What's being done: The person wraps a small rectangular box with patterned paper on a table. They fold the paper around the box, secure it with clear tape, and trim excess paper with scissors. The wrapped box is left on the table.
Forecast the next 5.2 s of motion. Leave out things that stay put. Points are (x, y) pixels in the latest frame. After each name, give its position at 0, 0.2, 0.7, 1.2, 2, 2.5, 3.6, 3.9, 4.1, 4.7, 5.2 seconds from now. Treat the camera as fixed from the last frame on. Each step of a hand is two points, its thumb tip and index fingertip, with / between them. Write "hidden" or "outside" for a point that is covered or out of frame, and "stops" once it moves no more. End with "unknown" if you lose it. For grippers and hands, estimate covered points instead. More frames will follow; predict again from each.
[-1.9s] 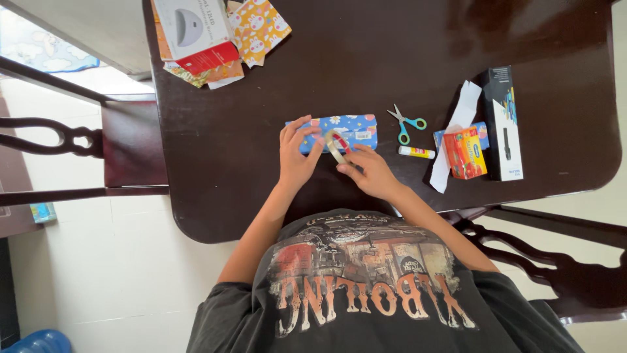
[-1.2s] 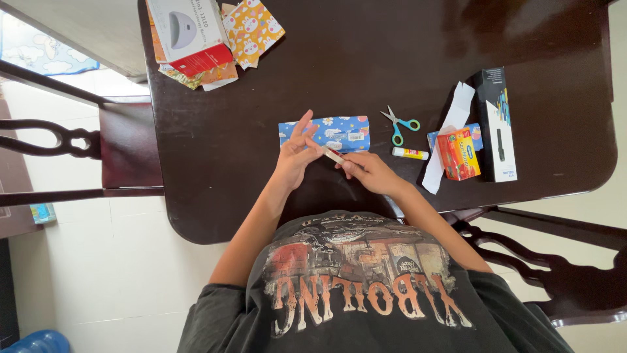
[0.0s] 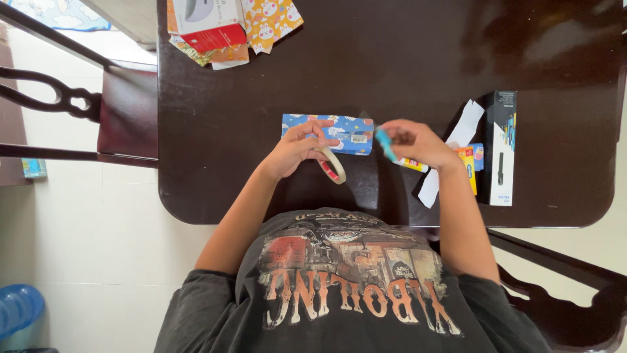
box wrapped in blue patterned paper: (327, 133) (327, 133) (327, 133) (327, 133) (327, 133) (327, 133) (321, 136) (317, 135) (315, 136) (315, 139) (332, 153)
roll of clear tape: (331, 166) (327, 170) (328, 174) (336, 171) (343, 176) (394, 130) (424, 129) stops
teal-handled scissors: (382, 139) (363, 156) (362, 166) (414, 124) (398, 130) stops
left hand: (322, 139)/(320, 145) (328, 143)/(328, 145) (328, 141)/(329, 142) (321, 135)/(334, 127) (340, 152)/(331, 121) (337, 145)/(336, 114) (328, 154)/(329, 129) (324, 153)/(334, 130) (325, 155)/(334, 132) (331, 156)/(333, 128) (324, 155)/(328, 138)
right hand: (389, 150)/(380, 131) (381, 169)/(365, 151) (384, 177)/(366, 158) (414, 136)/(425, 121) (391, 124)/(390, 122) (398, 145)/(424, 122) (347, 153)/(353, 126) (347, 150)/(352, 123) (348, 146)/(354, 128) (354, 122)/(356, 122) (347, 141)/(355, 125)

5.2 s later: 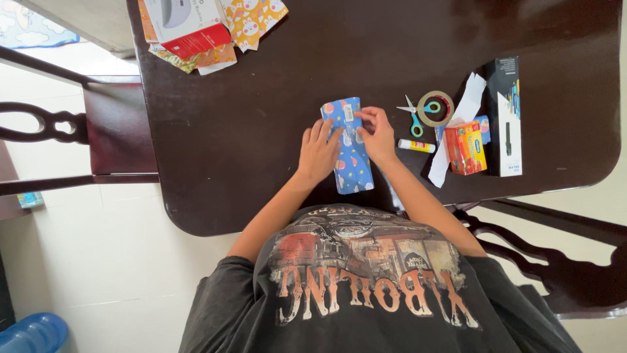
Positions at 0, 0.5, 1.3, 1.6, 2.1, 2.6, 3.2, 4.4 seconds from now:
box wrapped in blue patterned paper: (347, 145) (347, 144) (351, 144) (351, 145) (352, 146) (352, 145) (352, 145) (325, 110)
left hand: (338, 147)/(340, 129) (340, 142)/(342, 120) (342, 150)/(343, 130) (343, 151)/(343, 132) (343, 151)/(345, 132) (342, 151)/(344, 132) (343, 150)/(343, 133) (331, 141)/(329, 117)
right hand: (358, 130)/(365, 113) (352, 122)/(355, 118) (347, 122)/(352, 120) (346, 123)/(352, 120) (343, 122)/(352, 122) (344, 122)/(353, 125) (357, 115)/(369, 111) (419, 118)/(424, 113)

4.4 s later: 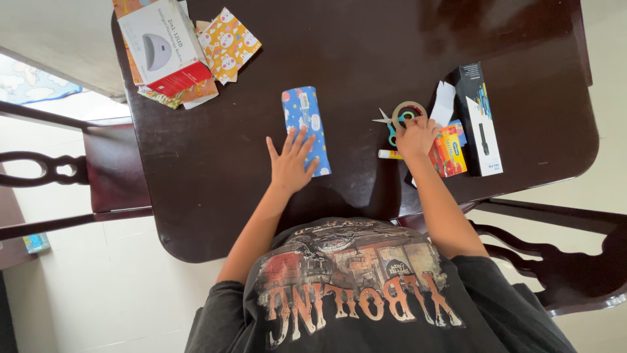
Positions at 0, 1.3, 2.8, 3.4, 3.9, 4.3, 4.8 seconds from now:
roll of clear tape: (409, 118) (344, 156) (334, 155) (324, 162) (331, 179) (331, 183) (338, 170)
teal-handled scissors: (392, 124) (392, 124) (381, 127) (357, 154) (343, 169) (342, 169) (398, 121)
left hand: (316, 160)/(311, 137) (328, 153)/(324, 147) (323, 158)/(322, 160) (312, 149)/(311, 154) (319, 157)/(317, 161) (320, 159)/(319, 163) (315, 148)/(325, 145)
right hand: (401, 129)/(405, 123) (345, 171)/(347, 165) (393, 138)/(394, 118) (375, 161)/(360, 146) (368, 171)/(350, 158) (368, 170)/(352, 158) (402, 132)/(410, 113)

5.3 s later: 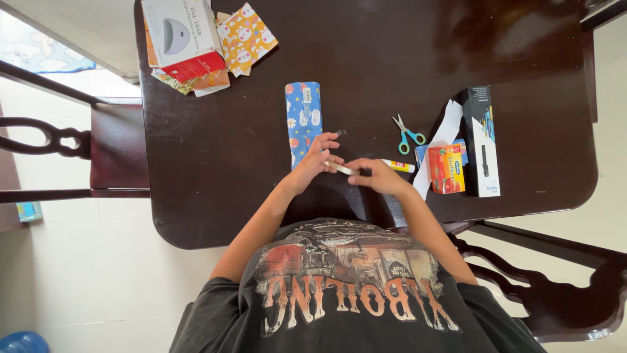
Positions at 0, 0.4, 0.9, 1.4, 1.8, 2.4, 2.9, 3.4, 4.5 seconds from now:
box wrapped in blue patterned paper: (305, 126) (305, 126) (305, 126) (313, 124) (317, 125) (318, 124) (320, 125) (314, 124) (305, 126)
roll of clear tape: (340, 169) (383, 135) (376, 133) stops
left hand: (328, 150)/(336, 134) (310, 145)/(329, 131) (313, 152)/(328, 144) (315, 170)/(317, 153) (318, 175)/(321, 156) (321, 175)/(324, 156) (317, 175)/(324, 156) (306, 168)/(301, 143) (305, 163)/(309, 156)
right hand: (352, 182)/(348, 173) (368, 143)/(374, 131) (344, 140)/(346, 140) (333, 146)/(333, 144) (328, 146)/(329, 146) (328, 149)/(333, 150) (333, 143)/(345, 135) (347, 142)/(343, 140) (333, 162)/(326, 158)

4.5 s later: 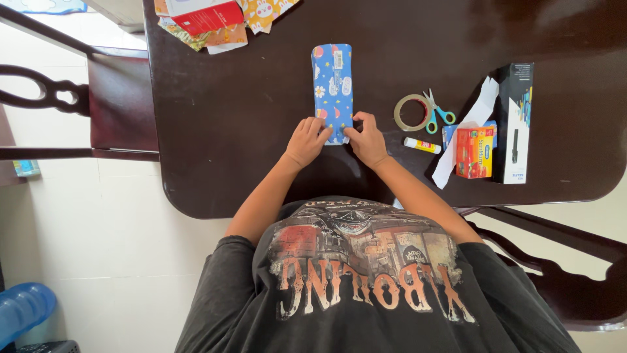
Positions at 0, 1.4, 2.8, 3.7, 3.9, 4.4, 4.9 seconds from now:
box wrapped in blue patterned paper: (333, 95) (333, 91) (332, 89) (332, 99) (335, 108) (347, 132) (346, 133)
left hand: (324, 135)/(330, 128) (320, 145)/(329, 136) (327, 135)/(333, 115) (324, 139)/(334, 133) (321, 147)/(333, 143) (332, 161)/(316, 126) (342, 149)/(325, 112)
right hand: (352, 136)/(346, 131) (350, 140)/(350, 134) (345, 129)/(341, 116) (338, 142)/(359, 95) (342, 153)/(353, 107) (347, 151)/(346, 134) (352, 148)/(361, 115)

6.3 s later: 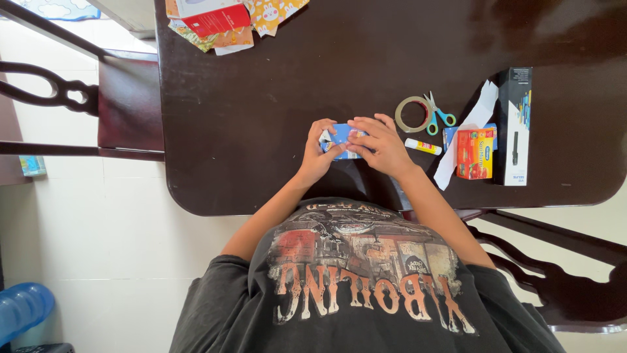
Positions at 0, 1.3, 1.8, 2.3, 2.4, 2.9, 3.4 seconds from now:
left hand: (343, 147)/(334, 132) (339, 155)/(328, 127) (334, 144)/(326, 135) (325, 137)/(322, 126) (337, 148)/(312, 121) (346, 150)/(327, 124) (349, 151)/(331, 123)
right hand: (350, 150)/(351, 143) (351, 145)/(366, 122) (349, 144)/(363, 121) (349, 145)/(364, 124) (350, 146)/(364, 125) (362, 144)/(368, 130) (370, 136)/(376, 145)

